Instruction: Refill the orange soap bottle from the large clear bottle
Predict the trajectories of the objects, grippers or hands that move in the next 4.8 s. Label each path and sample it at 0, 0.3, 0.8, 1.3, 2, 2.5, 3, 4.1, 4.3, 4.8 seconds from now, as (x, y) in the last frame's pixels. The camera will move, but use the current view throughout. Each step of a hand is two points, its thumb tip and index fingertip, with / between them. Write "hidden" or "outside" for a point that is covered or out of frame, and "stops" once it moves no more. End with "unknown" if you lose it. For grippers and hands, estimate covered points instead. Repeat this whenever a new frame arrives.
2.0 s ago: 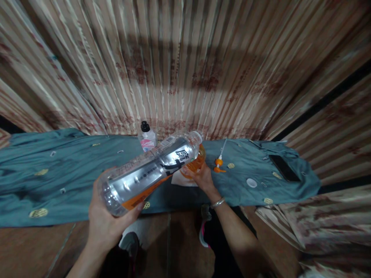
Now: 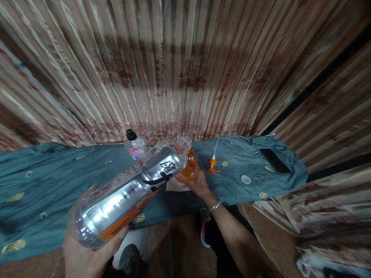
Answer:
left hand: (123, 217)/(95, 193) (124, 216)/(98, 192) (126, 216)/(98, 194) (150, 203)/(106, 171) (124, 218)/(95, 189) (121, 218)/(97, 194) (123, 221)/(93, 190) (127, 217)/(99, 192) (129, 217)/(100, 194) (130, 216)/(99, 196)

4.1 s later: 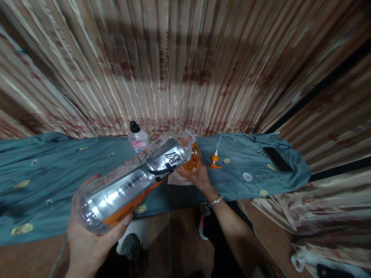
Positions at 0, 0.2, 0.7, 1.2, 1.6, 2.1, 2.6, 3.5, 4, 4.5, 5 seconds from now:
left hand: (130, 207)/(102, 182) (131, 207)/(103, 184) (133, 206)/(102, 186) (132, 207)/(102, 185) (130, 206)/(101, 186) (131, 205)/(101, 185) (131, 207)/(98, 178) (131, 205)/(97, 178) (131, 207)/(97, 179) (131, 206)/(99, 178) (132, 209)/(91, 174)

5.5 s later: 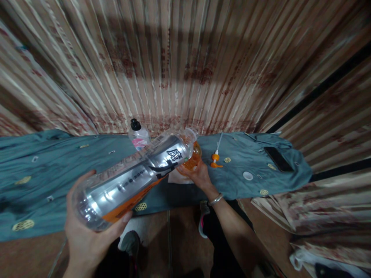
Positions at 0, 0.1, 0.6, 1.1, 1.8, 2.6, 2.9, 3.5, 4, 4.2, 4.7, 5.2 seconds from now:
large clear bottle with silver and orange label: (137, 179) (137, 179) (137, 179) (137, 179) (137, 179) (141, 176) (143, 175) (146, 171) stops
left hand: (131, 205)/(93, 174) (130, 204)/(92, 175) (130, 203)/(95, 176) (133, 205)/(99, 177) (129, 203)/(98, 181) (132, 202)/(99, 179) (138, 200)/(103, 175) (139, 202)/(104, 174) (142, 198)/(107, 171) (141, 197)/(109, 172) (139, 195)/(109, 173) (139, 194)/(110, 171)
right hand: (177, 166)/(185, 155) (177, 166)/(185, 156) (177, 166)/(185, 156) (177, 166)/(186, 156) (177, 166)/(185, 156) (177, 167)/(185, 155) (178, 167)/(185, 154) (178, 165)/(187, 150) (178, 166)/(190, 146) (177, 167)/(190, 147) (177, 165)/(186, 150) (178, 166)/(186, 150)

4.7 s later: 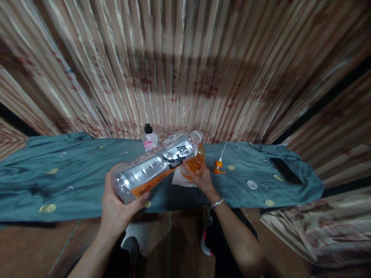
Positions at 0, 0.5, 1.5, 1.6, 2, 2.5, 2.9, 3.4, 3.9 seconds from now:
left hand: (147, 187)/(125, 166) (148, 187)/(125, 165) (150, 187)/(125, 165) (150, 186)/(125, 165) (152, 186)/(125, 165) (155, 195)/(123, 164) (156, 195)/(120, 162) (151, 190)/(127, 168) (149, 190)/(126, 170)

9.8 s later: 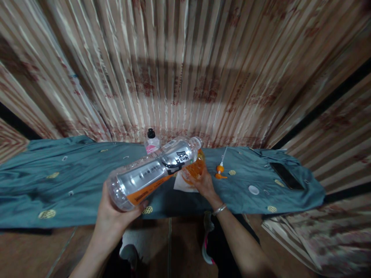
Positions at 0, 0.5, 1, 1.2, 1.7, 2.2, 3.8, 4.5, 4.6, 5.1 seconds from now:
left hand: (151, 197)/(125, 176) (151, 197)/(126, 176) (150, 196)/(126, 174) (150, 197)/(125, 175) (150, 196)/(125, 176) (150, 196)/(126, 173) (150, 198)/(125, 176) (150, 198)/(123, 175) (150, 198)/(124, 175) (144, 204)/(121, 179)

